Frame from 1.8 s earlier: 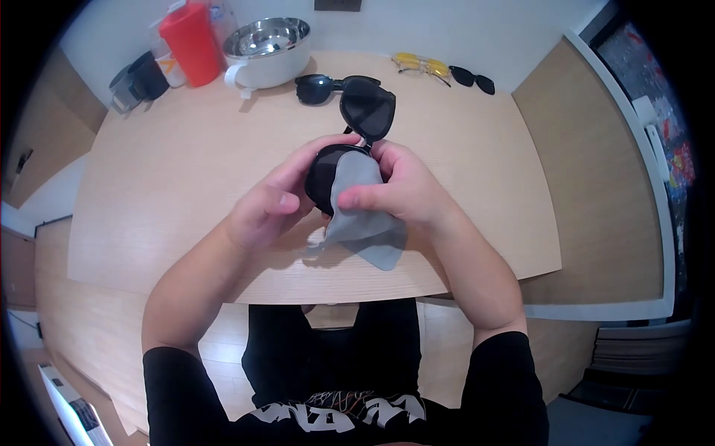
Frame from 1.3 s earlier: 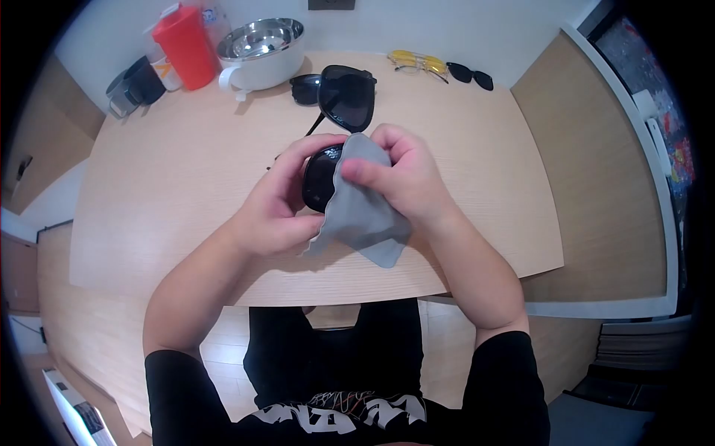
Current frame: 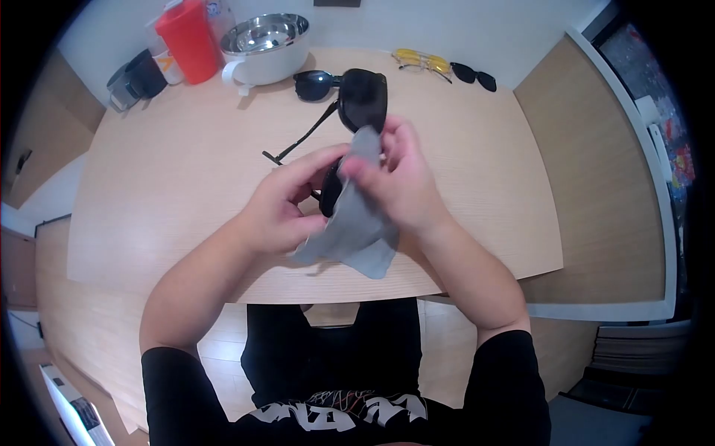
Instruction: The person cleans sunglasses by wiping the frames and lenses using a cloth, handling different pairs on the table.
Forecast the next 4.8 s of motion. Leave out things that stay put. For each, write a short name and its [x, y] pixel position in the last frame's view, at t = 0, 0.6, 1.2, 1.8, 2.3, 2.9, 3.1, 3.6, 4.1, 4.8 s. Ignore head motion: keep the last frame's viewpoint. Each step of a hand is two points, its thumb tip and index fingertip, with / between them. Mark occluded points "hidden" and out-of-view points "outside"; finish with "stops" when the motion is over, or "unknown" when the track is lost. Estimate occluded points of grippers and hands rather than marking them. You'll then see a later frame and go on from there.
black sunglasses: [355, 137] [362, 134] [368, 139] [370, 147] [361, 141] [363, 141] [360, 142] [365, 141] [366, 142] [368, 149]
gray cleaning cloth: [355, 219] [353, 223] [347, 223] [346, 230] [354, 217] [351, 225] [359, 219] [360, 222] [355, 240] [362, 223]
left hand: [346, 225]/[355, 147] [350, 216]/[355, 134] [350, 211]/[364, 142] [351, 221]/[361, 150] [344, 215]/[355, 149] [349, 212]/[357, 140] [348, 223]/[357, 153] [337, 220]/[353, 139] [326, 227]/[352, 144] [329, 238]/[356, 154]
right hand: [339, 169]/[369, 121] [325, 195]/[347, 134] [323, 195]/[359, 122] [322, 207]/[350, 129] [342, 163]/[365, 125] [323, 202]/[345, 141] [341, 166]/[360, 132] [338, 187]/[351, 157] [329, 215]/[339, 171] [352, 186]/[344, 166]

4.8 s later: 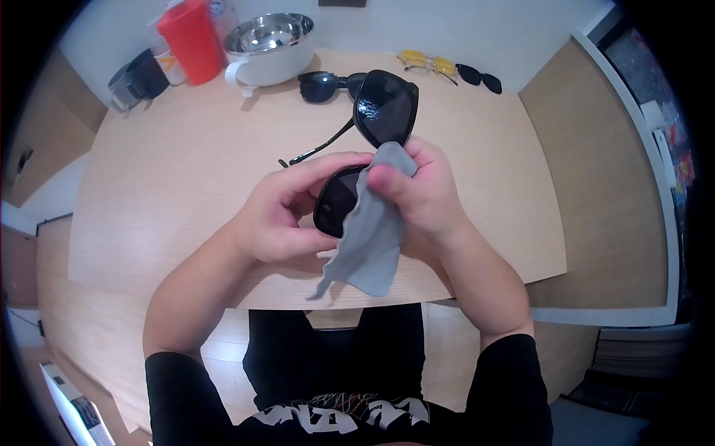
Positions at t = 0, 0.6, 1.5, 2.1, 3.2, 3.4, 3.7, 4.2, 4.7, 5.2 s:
black sunglasses: [375, 154] [389, 160] [387, 160] [386, 155] [387, 160] [385, 151] [385, 159] [388, 162] [380, 171] [378, 168]
gray cleaning cloth: [369, 231] [372, 236] [365, 232] [356, 231] [376, 229] [365, 244] [366, 250] [378, 231] [389, 204] [385, 205]
left hand: [334, 245]/[364, 159] [344, 241]/[372, 160] [351, 231]/[373, 162] [354, 223]/[373, 152] [345, 243]/[374, 164] [347, 235]/[374, 155] [347, 242]/[374, 161] [341, 245]/[373, 161] [340, 255]/[380, 179] [340, 254]/[372, 181]
right hand: [360, 193]/[351, 171] [347, 207]/[352, 184] [346, 204]/[346, 176] [340, 192]/[363, 141] [350, 218]/[344, 160] [343, 230]/[339, 159] [341, 245]/[331, 188] [353, 207]/[349, 165] [400, 129]/[404, 113] [380, 147]/[404, 110]

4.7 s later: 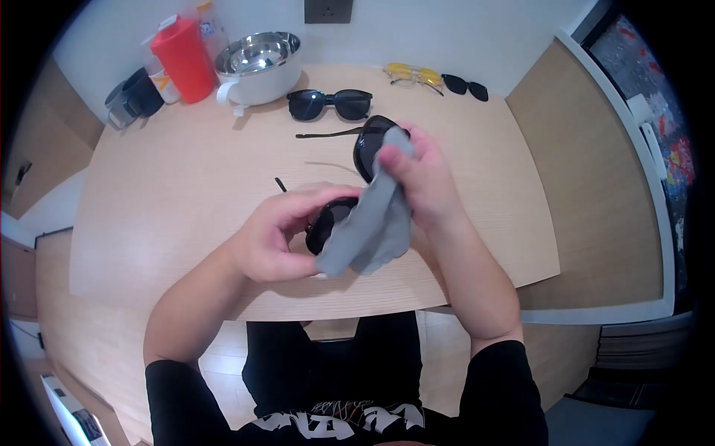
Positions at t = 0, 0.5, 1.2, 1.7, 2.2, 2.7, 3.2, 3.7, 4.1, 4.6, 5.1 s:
black sunglasses: [360, 188] [359, 185] [356, 194] [353, 193] [353, 181] [353, 175] [356, 176] [359, 183] [362, 187] stops
gray cleaning cloth: [371, 219] [368, 219] [374, 213] [364, 212] [359, 215] [358, 220] [356, 223] [361, 219] [362, 219] [371, 210] [370, 216]
left hand: [326, 268]/[360, 196] [326, 266]/[354, 197] [334, 269]/[361, 208] [330, 268]/[358, 206] [324, 258]/[350, 189] [321, 254]/[345, 184] [323, 255]/[347, 186] [327, 261]/[354, 195] [332, 259]/[357, 199] [336, 265]/[370, 219] [334, 261]/[359, 203]
right hand: [377, 148]/[383, 130] [359, 165]/[385, 126] [381, 140]/[408, 122] [378, 137]/[398, 127] [374, 142]/[388, 129] [366, 151]/[371, 136] [359, 167]/[357, 145] [369, 154]/[386, 127] [358, 164]/[406, 122] [386, 135]/[420, 118] [385, 136]/[406, 123]

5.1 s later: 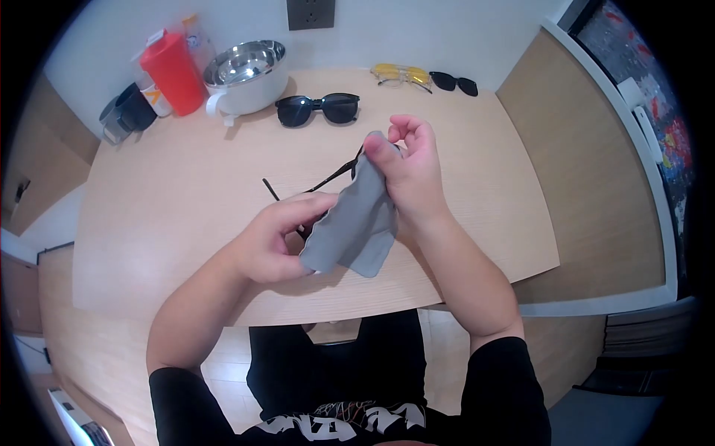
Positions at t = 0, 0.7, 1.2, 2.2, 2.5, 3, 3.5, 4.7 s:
black sunglasses: [346, 194] [341, 181] [338, 182] [340, 187] [338, 176] [338, 178] [336, 179] [347, 180]
gray cleaning cloth: [357, 217] [340, 226] [334, 229] [349, 212] [339, 229] [338, 229] [333, 232] [328, 246]
left hand: [324, 264]/[346, 206] [316, 258]/[338, 189] [315, 254]/[339, 190] [316, 261]/[342, 193] [311, 258]/[334, 185] [308, 259]/[337, 188] [305, 260]/[334, 189] [317, 248]/[338, 176]
right hand: [366, 138]/[390, 123] [337, 168]/[362, 129] [332, 172]/[363, 128] [373, 128]/[402, 119] [336, 171]/[368, 129] [340, 171]/[359, 130] [334, 183]/[354, 131] [306, 221]/[331, 155]

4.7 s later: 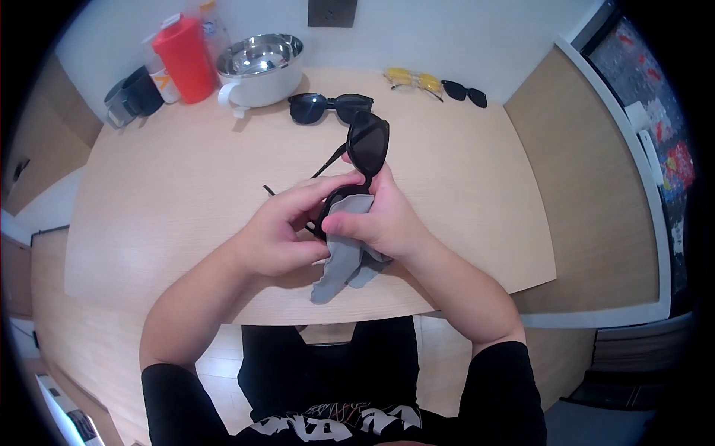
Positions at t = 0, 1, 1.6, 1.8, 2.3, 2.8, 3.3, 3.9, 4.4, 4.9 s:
black sunglasses: [365, 182] [375, 198] [363, 194] [364, 181] [335, 183] [285, 231] [285, 233] [289, 243] [304, 249] [324, 216]
gray cleaning cloth: [349, 249] [370, 242] [377, 246] [377, 246] [377, 246] [377, 246] [348, 171] [340, 186] [301, 236] [318, 202]
left hand: [329, 249]/[356, 178] [332, 251]/[372, 209] [325, 234]/[350, 195] [305, 192]/[289, 188] [261, 135]/[270, 140] [262, 142]/[271, 144] [263, 143]/[271, 146] [278, 153]/[285, 159] [295, 164]/[296, 168] [338, 273]/[289, 178]
right hand: [322, 221]/[348, 156] [413, 131]/[385, 152] [411, 129]/[394, 147] [422, 131]/[398, 145] [382, 164]/[374, 182] [374, 173]/[388, 179] [374, 170]/[386, 167] [359, 179]/[361, 181] [313, 201]/[311, 199] [338, 166]/[347, 154]

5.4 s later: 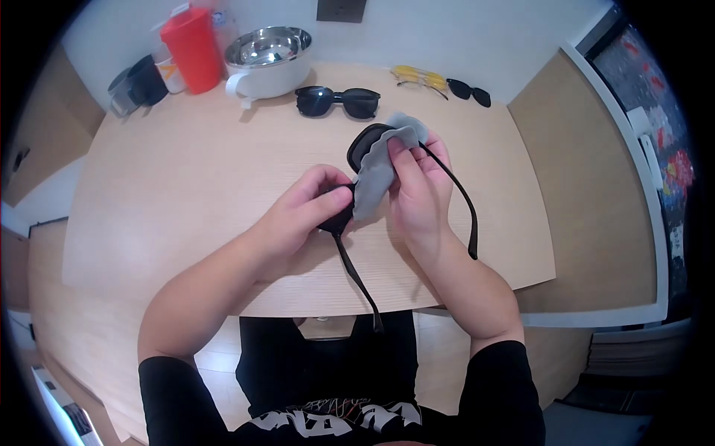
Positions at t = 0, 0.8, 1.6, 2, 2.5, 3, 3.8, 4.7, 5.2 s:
black sunglasses: [356, 182] [346, 173] [343, 175] [342, 185] [339, 186] [343, 185] stops
gray cleaning cloth: [379, 164] [378, 171] [367, 190] [355, 194] [348, 195] [352, 192] [365, 187] [356, 186] [360, 183]
left hand: [341, 184]/[348, 184] [302, 145]/[340, 184] [315, 159]/[330, 176] [324, 169]/[333, 180] [324, 169]/[326, 177] [329, 174]/[321, 179] [324, 168]/[322, 180] [326, 167]/[324, 180] [330, 172]/[324, 179]
right hand: [397, 141]/[404, 129] [392, 141]/[400, 125] [370, 151]/[369, 148] [358, 159]/[365, 153] [361, 152]/[363, 154] [373, 147]/[364, 154] [360, 167]/[358, 156] [359, 157]/[356, 157] [374, 142]/[362, 153]

